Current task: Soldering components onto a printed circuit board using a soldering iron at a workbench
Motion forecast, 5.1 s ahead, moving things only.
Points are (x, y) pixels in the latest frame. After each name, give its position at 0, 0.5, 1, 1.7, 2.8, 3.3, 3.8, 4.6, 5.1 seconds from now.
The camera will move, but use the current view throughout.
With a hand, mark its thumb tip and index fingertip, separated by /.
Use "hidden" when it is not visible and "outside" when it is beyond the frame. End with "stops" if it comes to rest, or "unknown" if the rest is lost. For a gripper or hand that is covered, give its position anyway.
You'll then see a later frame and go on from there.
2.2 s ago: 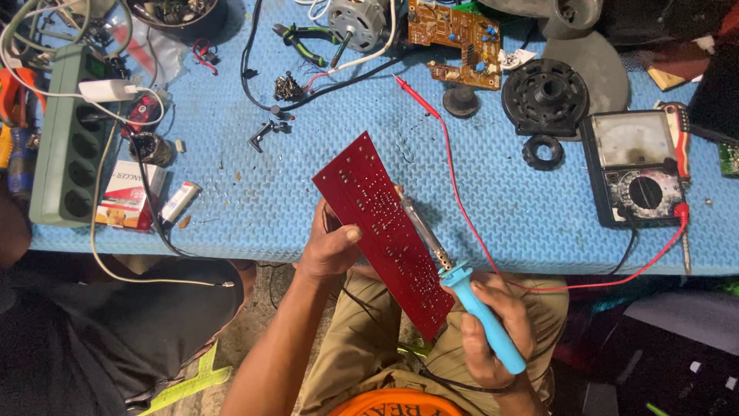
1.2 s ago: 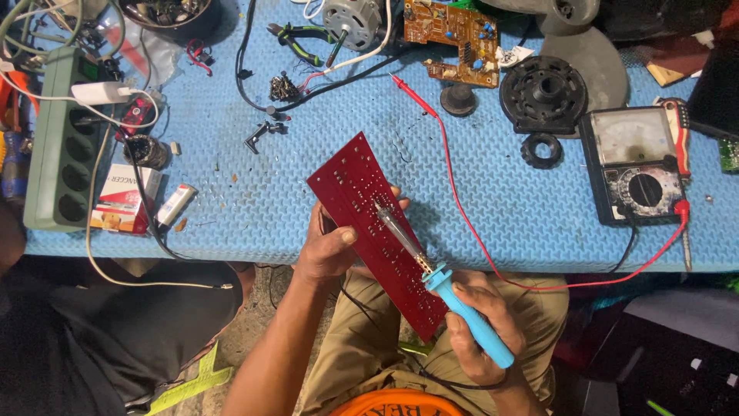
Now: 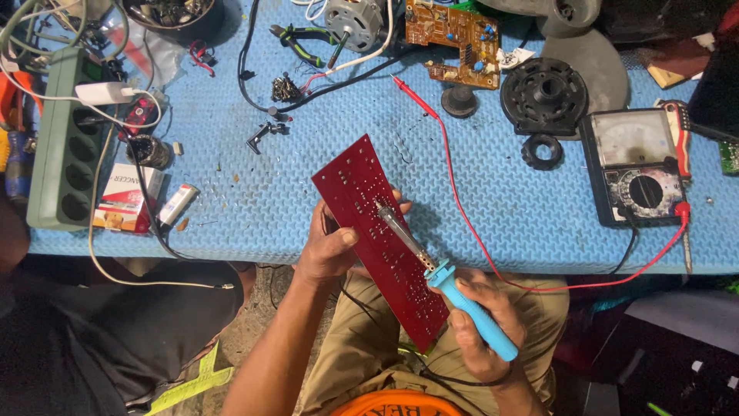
red printed circuit board: (382, 239) (382, 240) (381, 238) (383, 239) (385, 232) (430, 227) (435, 219) (403, 228) (369, 235)
soldering iron with light blue handle: (442, 277) (441, 278) (441, 277) (441, 278) (455, 274) (489, 264) (496, 259) (468, 278) (432, 287)
left hand: (355, 234)/(381, 189) (355, 233)/(380, 189) (357, 233)/(382, 190) (357, 231)/(383, 192) (368, 227)/(373, 183) (451, 253)/(397, 195) (455, 251)/(389, 199) (417, 252)/(377, 198) (355, 245)/(369, 195)
right hand: (458, 317)/(458, 287) (458, 318)/(456, 287) (459, 320)/(457, 289) (460, 319)/(459, 288) (436, 320)/(450, 304) (442, 299)/(476, 293) (444, 294)/(484, 287) (423, 298)/(450, 308) (399, 321)/(417, 315)

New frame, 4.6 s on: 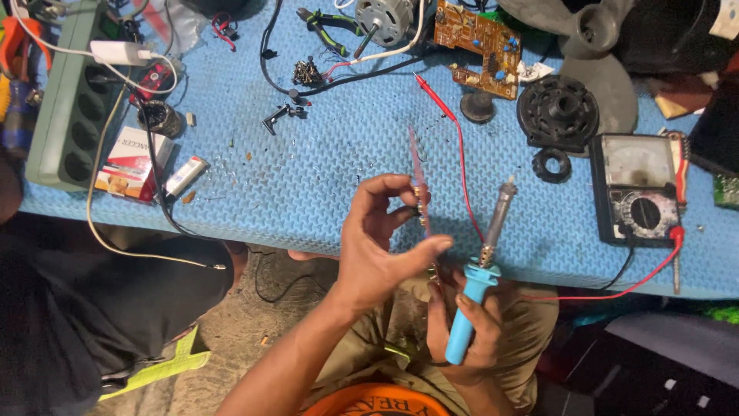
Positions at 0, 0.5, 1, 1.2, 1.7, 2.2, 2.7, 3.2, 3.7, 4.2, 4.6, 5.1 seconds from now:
red printed circuit board: (425, 220) (392, 222) (391, 226) (391, 226) (395, 231) (398, 232) (398, 231) (399, 230) (401, 232) (402, 232) (400, 230) (429, 209)
soldering iron with light blue handle: (480, 275) (449, 280) (443, 292) (444, 289) (448, 286) (455, 283) (457, 280) (456, 282) (458, 283) (460, 282) (466, 285) (480, 260)
left hand: (444, 242)/(407, 186) (381, 230)/(393, 184) (372, 229)/(385, 179) (372, 230)/(386, 181) (378, 234)/(391, 182) (380, 233)/(392, 182) (379, 232)/(393, 181) (380, 233)/(395, 184) (381, 235)/(397, 185) (385, 231)/(397, 183) (382, 222)/(396, 185) (458, 245)/(405, 212)
right hand: (433, 292)/(462, 302) (412, 310)/(434, 304) (451, 332)/(455, 305) (453, 332)/(456, 303) (463, 329)/(460, 297) (474, 324)/(468, 294) (476, 318)/(471, 288) (474, 323)/(468, 295) (475, 322)/(469, 297) (476, 323)/(472, 294) (472, 324)/(477, 299) (437, 292)/(467, 288)

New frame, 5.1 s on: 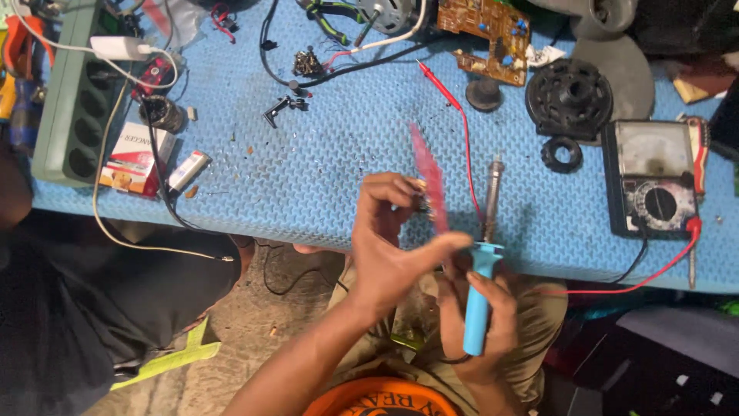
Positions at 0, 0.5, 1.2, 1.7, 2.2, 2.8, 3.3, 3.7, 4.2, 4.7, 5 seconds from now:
red printed circuit board: (432, 202) (479, 210) (473, 208) (429, 198) (405, 193) (400, 207) (401, 207) (401, 208) (402, 208) (401, 203) (403, 199)
soldering iron with light blue handle: (486, 254) (501, 266) (502, 259) (457, 256) (453, 251) (462, 259) (455, 259) (458, 257) (460, 256) (452, 249) (448, 239)
left hand: (462, 240)/(406, 206) (471, 245)/(435, 205) (448, 210)/(443, 193) (415, 186)/(421, 190) (406, 170)/(419, 156) (388, 172)/(417, 156) (386, 173)/(418, 157) (387, 173)/(417, 157) (397, 171)/(418, 157) (390, 169)/(416, 155) (391, 166)/(417, 153)
right hand: (442, 287)/(472, 283) (465, 278)/(495, 276) (461, 276)/(483, 280) (430, 277)/(436, 272) (418, 293)/(440, 273) (462, 300)/(476, 278) (463, 298)/(470, 274) (465, 298)/(471, 272) (470, 296)/(473, 271) (398, 298)/(444, 272) (391, 279)/(438, 256)

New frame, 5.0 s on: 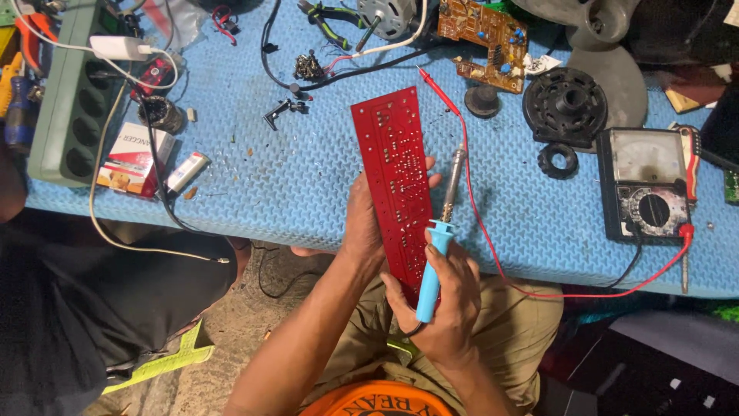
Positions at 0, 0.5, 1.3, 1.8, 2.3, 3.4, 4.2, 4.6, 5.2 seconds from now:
red printed circuit board: (397, 194) (413, 192) (449, 181) (460, 171) (499, 195) (505, 207) (463, 199) (454, 193) (498, 205)
soldering iron with light blue handle: (441, 233) (461, 221) (489, 214) (492, 211) (495, 231) (500, 239) (477, 244) (471, 244) (486, 244)
left hand: (386, 161)/(412, 150) (393, 160)/(403, 165) (354, 172)/(354, 172) (340, 162)/(342, 160) (424, 239)/(422, 233) (454, 223)/(445, 198) (480, 230)/(435, 175) (462, 227)/(431, 185) (426, 214)/(423, 194)
right hand: (385, 273)/(431, 249) (402, 272)/(454, 240) (428, 266)/(485, 236) (441, 268)/(493, 230) (484, 288)/(500, 224) (501, 293)/(482, 225) (453, 298)/(481, 239) (447, 298)/(476, 243) (481, 294)/(479, 229)

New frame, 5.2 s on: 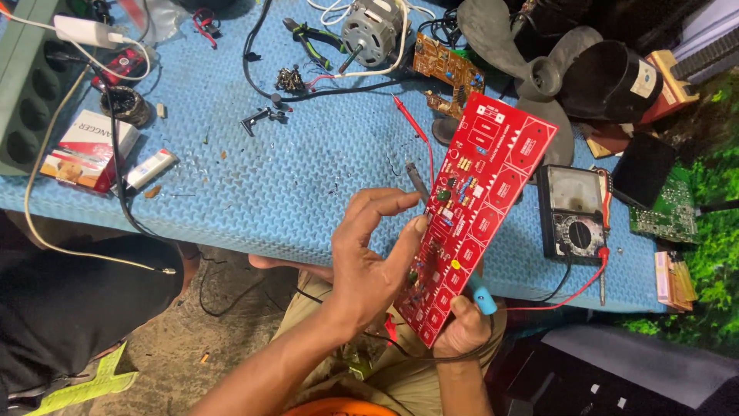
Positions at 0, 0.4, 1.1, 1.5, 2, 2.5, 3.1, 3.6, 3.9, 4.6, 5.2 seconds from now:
red printed circuit board: (470, 220) (467, 223) (473, 220) (478, 220) (471, 217) (450, 208) (398, 217) (383, 212) stops
soldering iron with light blue handle: (458, 254) (450, 253) (450, 251) (452, 248) (456, 255) (456, 262) (443, 245) (436, 245) stops
left hand: (418, 219)/(415, 202) (432, 209)/(424, 198) (430, 213)/(424, 201) (447, 227)/(423, 202) (478, 253)/(435, 198) (452, 255)/(429, 202) (395, 244)/(407, 198) (369, 237)/(388, 197) (365, 239)/(381, 190) (369, 238)/(380, 189) (369, 238)/(384, 196)
right hand: (454, 298)/(451, 241) (454, 303)/(445, 250) (457, 301)/(439, 246) (458, 300)/(452, 244) (447, 307)/(469, 249) (430, 304)/(462, 264) (405, 296)/(437, 267) (403, 286)/(430, 267) stops

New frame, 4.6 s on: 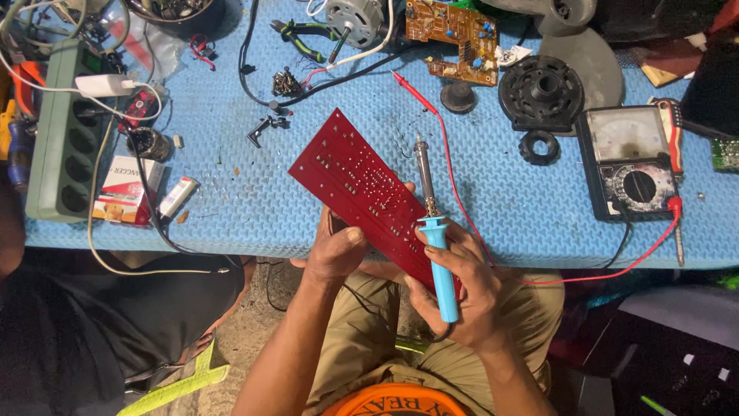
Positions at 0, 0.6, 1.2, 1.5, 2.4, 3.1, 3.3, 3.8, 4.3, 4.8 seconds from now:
red printed circuit board: (369, 201) (369, 199) (365, 203) (391, 201) (477, 193) (490, 193) (490, 194) (464, 193) (417, 196) (374, 203)
soldering iron with light blue handle: (433, 226) (431, 226) (431, 229) (448, 222) (475, 229) (473, 232) (472, 234) (485, 249) (470, 229) (444, 225)
left hand: (358, 230)/(368, 176) (358, 230)/(373, 183) (358, 237)/(372, 182) (392, 237)/(388, 192) (478, 251)/(427, 199) (487, 257)/(436, 200) (487, 260)/(435, 203) (474, 263)/(427, 195) (429, 250)/(406, 194) (380, 239)/(391, 174)
right hand: (411, 276)/(428, 252) (411, 274)/(428, 251) (412, 278)/(427, 255) (426, 286)/(448, 250) (482, 291)/(481, 238) (482, 291)/(471, 226) (482, 292)/(470, 225) (465, 294)/(489, 257) (449, 295)/(479, 254) (420, 277)/(439, 252)

